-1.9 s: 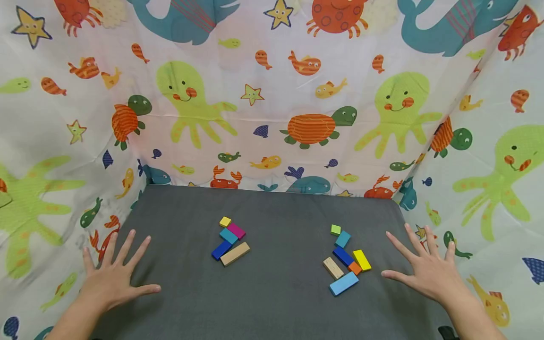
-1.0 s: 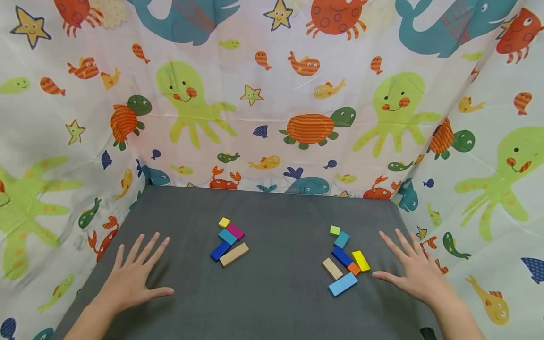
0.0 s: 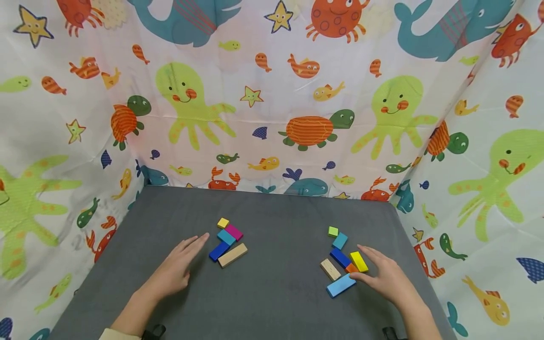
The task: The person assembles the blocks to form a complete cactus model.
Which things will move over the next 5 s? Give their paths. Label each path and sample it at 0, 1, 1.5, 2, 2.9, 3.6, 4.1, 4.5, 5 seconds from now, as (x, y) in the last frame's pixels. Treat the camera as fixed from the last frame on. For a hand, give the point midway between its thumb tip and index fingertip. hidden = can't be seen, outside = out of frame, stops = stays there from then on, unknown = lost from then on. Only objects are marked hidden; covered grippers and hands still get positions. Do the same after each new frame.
long natural wood block: (232, 255) (235, 255) (237, 256) (244, 263) (268, 280) (276, 287) stops
long light blue block: (341, 285) (341, 284) (340, 283) (340, 282) (340, 283) (340, 283) (341, 282) (328, 268) (311, 260)
left hand: (202, 251) (238, 253) (240, 255) (250, 262) (274, 277) (284, 286) (283, 288) (278, 290) (278, 290)
right hand: (353, 259) (336, 273) (336, 279) (338, 278) (341, 284) (340, 283) (340, 280) (329, 266) (311, 259)

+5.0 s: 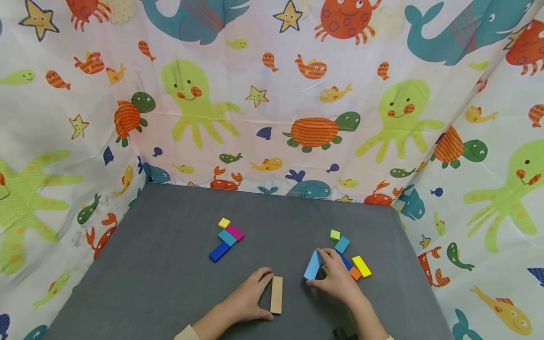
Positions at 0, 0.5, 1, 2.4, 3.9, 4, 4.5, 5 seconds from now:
long light blue block: (313, 265) (297, 258) (287, 255) (279, 262) stops
left hand: (278, 294) (278, 293) (279, 293) (280, 294) (285, 280) stops
right hand: (312, 263) (298, 256) (289, 253) (279, 259) (294, 238) (298, 235) (321, 224) (333, 223)

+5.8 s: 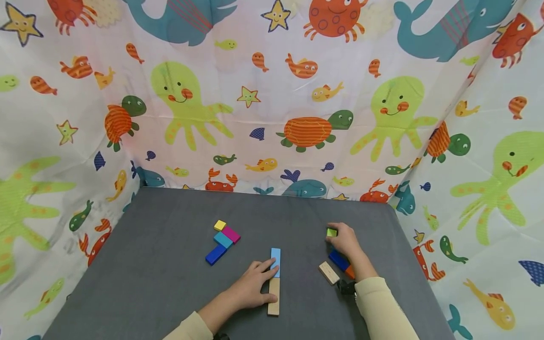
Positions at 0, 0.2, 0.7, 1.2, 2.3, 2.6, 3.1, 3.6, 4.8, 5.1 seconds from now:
small lime green cube: (332, 232) (332, 232) (322, 226) (307, 225) (280, 233) (277, 238) (276, 242) stops
right hand: (329, 230) (330, 231) (320, 225) (305, 225) (279, 232) (276, 236) (275, 242) (277, 236) (301, 236) (309, 241)

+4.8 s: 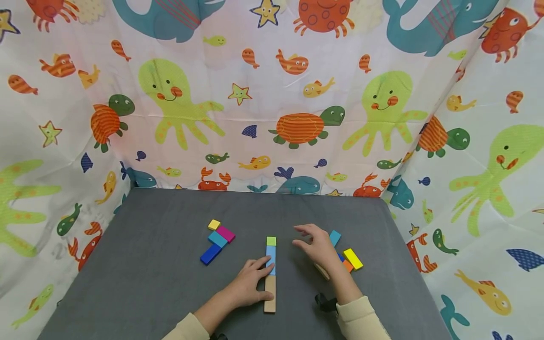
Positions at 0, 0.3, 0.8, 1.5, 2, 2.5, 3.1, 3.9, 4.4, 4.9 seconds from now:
short natural wood block: (323, 270) (323, 270) (323, 270) (322, 268) (323, 267) (316, 261) (300, 250) (289, 250) (284, 253) (284, 252)
right hand: (295, 233) (304, 237) (314, 249) (323, 262) (321, 266) (315, 259) (300, 248) (288, 249) (284, 252) (283, 249)

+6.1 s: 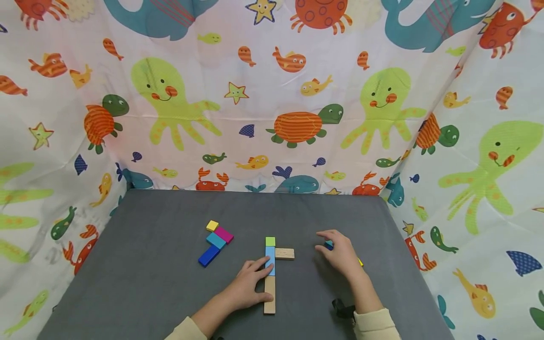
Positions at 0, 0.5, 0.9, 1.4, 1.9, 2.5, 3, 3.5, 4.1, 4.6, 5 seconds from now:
yellow rectangular block: (360, 263) (360, 263) (360, 263) (352, 259) (353, 260) (352, 248) (336, 242) (317, 237) (300, 235) (292, 235) (290, 238)
right hand: (317, 239) (337, 236) (350, 243) (352, 257) (351, 259) (349, 245) (333, 239) (315, 234) (299, 232) (291, 234) (288, 236)

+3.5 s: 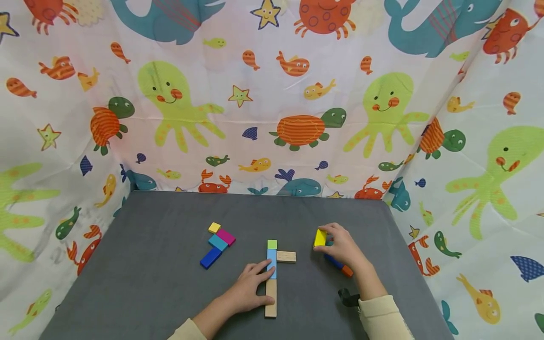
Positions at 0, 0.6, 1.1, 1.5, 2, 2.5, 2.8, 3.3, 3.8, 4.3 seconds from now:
yellow rectangular block: (320, 239) (303, 237) (295, 237) (292, 240) stops
right hand: (318, 237) (302, 234) (293, 236) (291, 239) (290, 240) (290, 243) (290, 243) (295, 232) (309, 231) (326, 232)

